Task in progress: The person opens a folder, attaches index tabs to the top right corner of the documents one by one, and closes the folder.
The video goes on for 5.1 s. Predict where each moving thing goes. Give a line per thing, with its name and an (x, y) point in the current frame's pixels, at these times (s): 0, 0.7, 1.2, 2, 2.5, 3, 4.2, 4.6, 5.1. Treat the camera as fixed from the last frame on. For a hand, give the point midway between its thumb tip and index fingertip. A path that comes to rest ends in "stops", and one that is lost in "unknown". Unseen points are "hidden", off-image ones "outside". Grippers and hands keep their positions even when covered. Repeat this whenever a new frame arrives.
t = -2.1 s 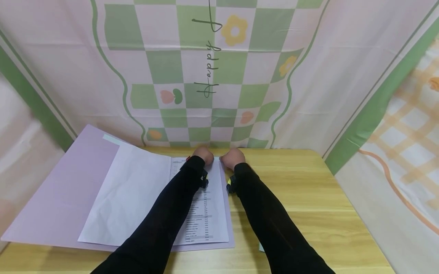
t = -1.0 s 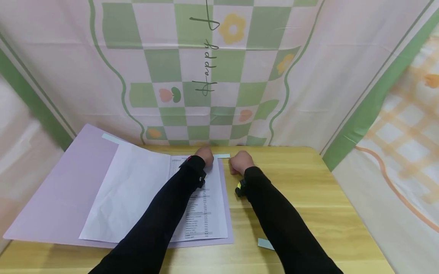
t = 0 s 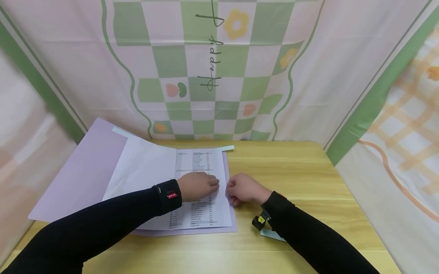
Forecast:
printed document sheet: (200, 188) (201, 187) (199, 188) (198, 188) (195, 188) (193, 188) (167, 186) (155, 186) (147, 184)
light blue index tab: (225, 148) (225, 146) (224, 145) (205, 144) (210, 142) (198, 137) (143, 147) (128, 144) (120, 138)
left hand: (220, 191) (219, 193) (215, 195) (223, 188) (220, 192) (214, 194) (166, 202) (148, 201) (126, 197)
right hand: (235, 195) (235, 196) (234, 195) (227, 192) (224, 197) stops

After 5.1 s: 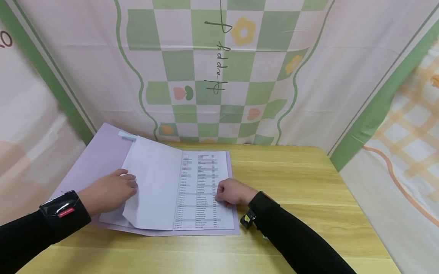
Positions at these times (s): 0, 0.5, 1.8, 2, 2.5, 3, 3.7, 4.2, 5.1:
left hand: (132, 196) (133, 199) (176, 234) (175, 235) (178, 235) (181, 234) (181, 233) (182, 232) (177, 233)
right hand: (225, 200) (225, 200) (186, 212) (180, 213) (183, 198) (185, 175) (187, 155) (186, 170) (179, 219)

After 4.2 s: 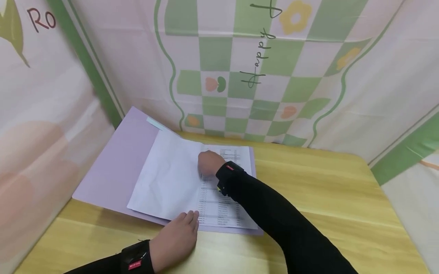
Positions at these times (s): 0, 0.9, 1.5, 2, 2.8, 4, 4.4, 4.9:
pad of light blue index tabs: hidden hidden hidden hidden (306, 249) (267, 208) (266, 212) (266, 214)
left hand: (203, 232) (199, 233) (204, 242) (200, 243) (203, 249) (277, 211) (274, 215) (273, 216)
right hand: (209, 166) (201, 218) (232, 230) (277, 240) (318, 260) (278, 219) stops

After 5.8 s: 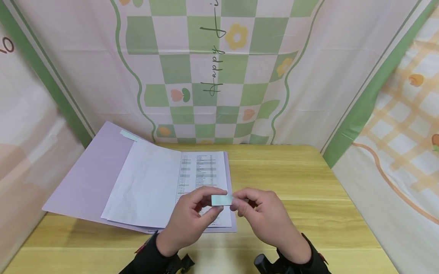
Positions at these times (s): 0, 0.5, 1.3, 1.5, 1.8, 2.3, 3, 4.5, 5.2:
pad of light blue index tabs: (222, 200) (221, 201) (218, 198) (232, 208) (257, 234) (269, 235) (285, 222) (288, 215) (288, 215)
light blue index tab: (230, 200) (235, 201) (269, 192) (279, 193) (281, 195) (280, 198) (280, 197) (268, 190) (258, 197)
left hand: (232, 202) (231, 204) (225, 203) (237, 215) (257, 234) (265, 240) (281, 232) (259, 187) (251, 194)
right hand: (237, 203) (238, 206) (277, 195) (286, 196) (288, 199) (288, 202) (287, 201) (275, 194) (265, 200)

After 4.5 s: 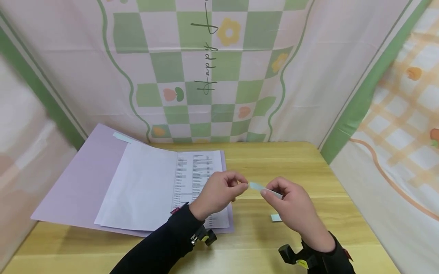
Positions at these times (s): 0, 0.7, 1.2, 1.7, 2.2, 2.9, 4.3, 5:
light blue index tab: (265, 190) (254, 198) (245, 188) (232, 163) (223, 145) (220, 143) (222, 147) (220, 148)
left hand: (256, 188) (247, 194) (238, 190) (225, 168) (215, 150) (217, 148) (219, 149) (218, 152)
right hand: (272, 194) (261, 201) (247, 193) (237, 169) (229, 152) (227, 149) (228, 156) (227, 154)

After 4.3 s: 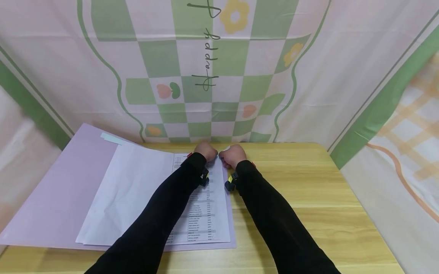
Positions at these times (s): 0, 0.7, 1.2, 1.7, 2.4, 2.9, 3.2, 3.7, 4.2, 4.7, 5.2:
left hand: (219, 151) (219, 155) (217, 156) (217, 157) (219, 163) (217, 188) (211, 206) (217, 208) (218, 208) (215, 206) (224, 197)
right hand: (230, 159) (228, 157) (229, 156) (229, 157) (236, 158) (238, 187) (237, 205) (233, 217) (235, 219) (234, 205) (229, 203)

